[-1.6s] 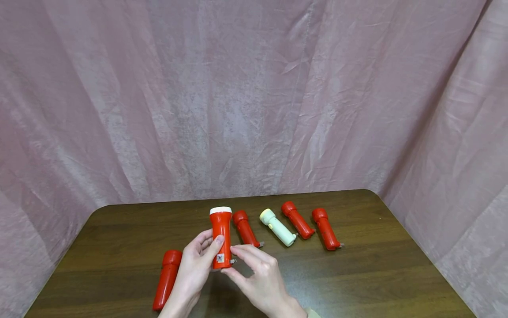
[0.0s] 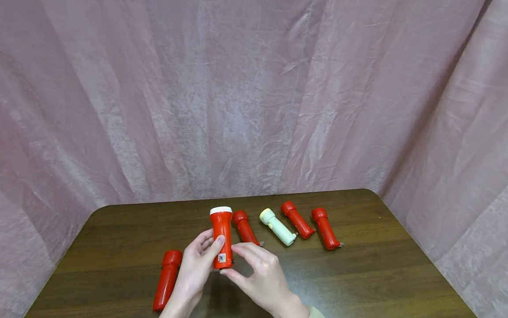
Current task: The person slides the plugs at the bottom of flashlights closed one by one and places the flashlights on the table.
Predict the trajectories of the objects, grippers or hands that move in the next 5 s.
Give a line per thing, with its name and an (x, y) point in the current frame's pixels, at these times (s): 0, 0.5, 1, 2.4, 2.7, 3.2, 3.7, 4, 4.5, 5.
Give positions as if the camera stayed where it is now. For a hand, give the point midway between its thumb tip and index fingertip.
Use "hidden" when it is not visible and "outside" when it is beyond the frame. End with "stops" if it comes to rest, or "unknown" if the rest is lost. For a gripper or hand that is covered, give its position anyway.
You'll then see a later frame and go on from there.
red flashlight with white rim: (221, 237) (224, 238) (227, 240) (208, 266) (205, 272) (202, 276) stops
left hand: (221, 232) (224, 233) (223, 234) (206, 261) (202, 266) (201, 271) (200, 273) stops
right hand: (224, 259) (227, 254) (229, 256) (210, 280) (206, 286) (205, 292) (205, 297) stops

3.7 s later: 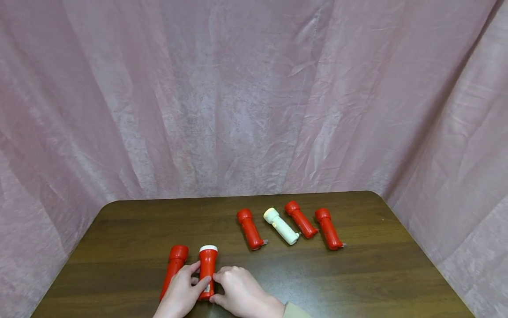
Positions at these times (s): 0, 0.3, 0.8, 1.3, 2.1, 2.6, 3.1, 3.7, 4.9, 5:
left hand: (205, 268) (204, 269) (203, 269) (202, 269) (202, 269) (203, 265) (207, 260) (222, 253) (246, 232) (248, 231)
right hand: (210, 291) (210, 293) (209, 295) (208, 295) (205, 292) (218, 282) (237, 276) (254, 272) (269, 259) (270, 259)

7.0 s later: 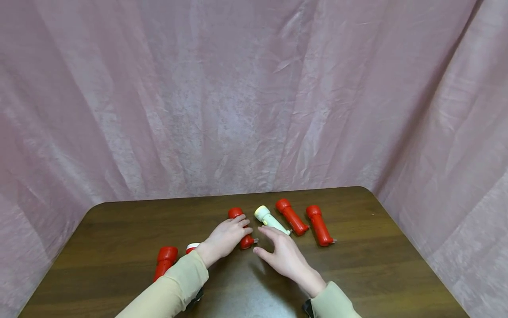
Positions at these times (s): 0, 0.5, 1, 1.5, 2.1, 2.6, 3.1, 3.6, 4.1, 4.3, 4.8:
red flashlight: (241, 229) (240, 232) (241, 236) (241, 236) (241, 241) (240, 242) stops
left hand: (243, 232) (242, 235) (246, 242) (246, 240) (246, 246) (246, 249) stops
right hand: (254, 237) (255, 236) (258, 238) (258, 239) (256, 244) (252, 250) (250, 254) stops

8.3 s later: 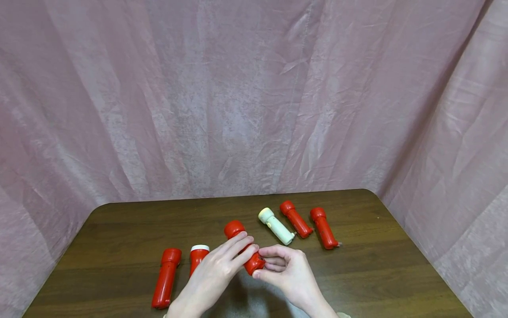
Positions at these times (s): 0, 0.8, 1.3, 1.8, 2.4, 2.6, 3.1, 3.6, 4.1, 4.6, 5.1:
red flashlight: (245, 248) (244, 253) (243, 260) (241, 267) (239, 272) (239, 272) (236, 272) (235, 272) (233, 271) (230, 270) (228, 270)
left hand: (247, 254) (249, 261) (248, 266) (243, 277) (239, 277) (238, 278) (234, 278) (234, 279) (234, 276) (230, 273) (226, 274)
right hand: (254, 261) (252, 266) (251, 273) (246, 281) (244, 287) (244, 288) (242, 292) (242, 293) (238, 292) (234, 291) (231, 292)

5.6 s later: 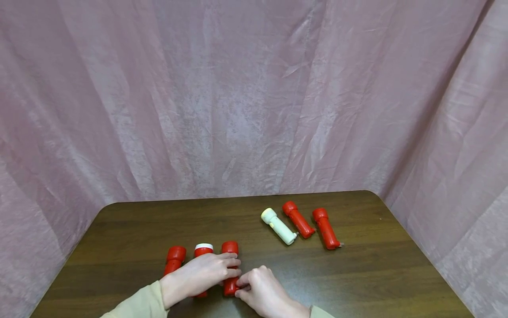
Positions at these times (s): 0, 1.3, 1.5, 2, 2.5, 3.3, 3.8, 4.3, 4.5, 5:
left hand: (229, 272) (237, 267) (241, 259) (251, 248) (256, 248) (264, 248) (266, 247) (269, 245) (270, 246) (273, 249)
right hand: (233, 290) (254, 259) (262, 248) (273, 230) (272, 229) (273, 230) (274, 230) (275, 223) stops

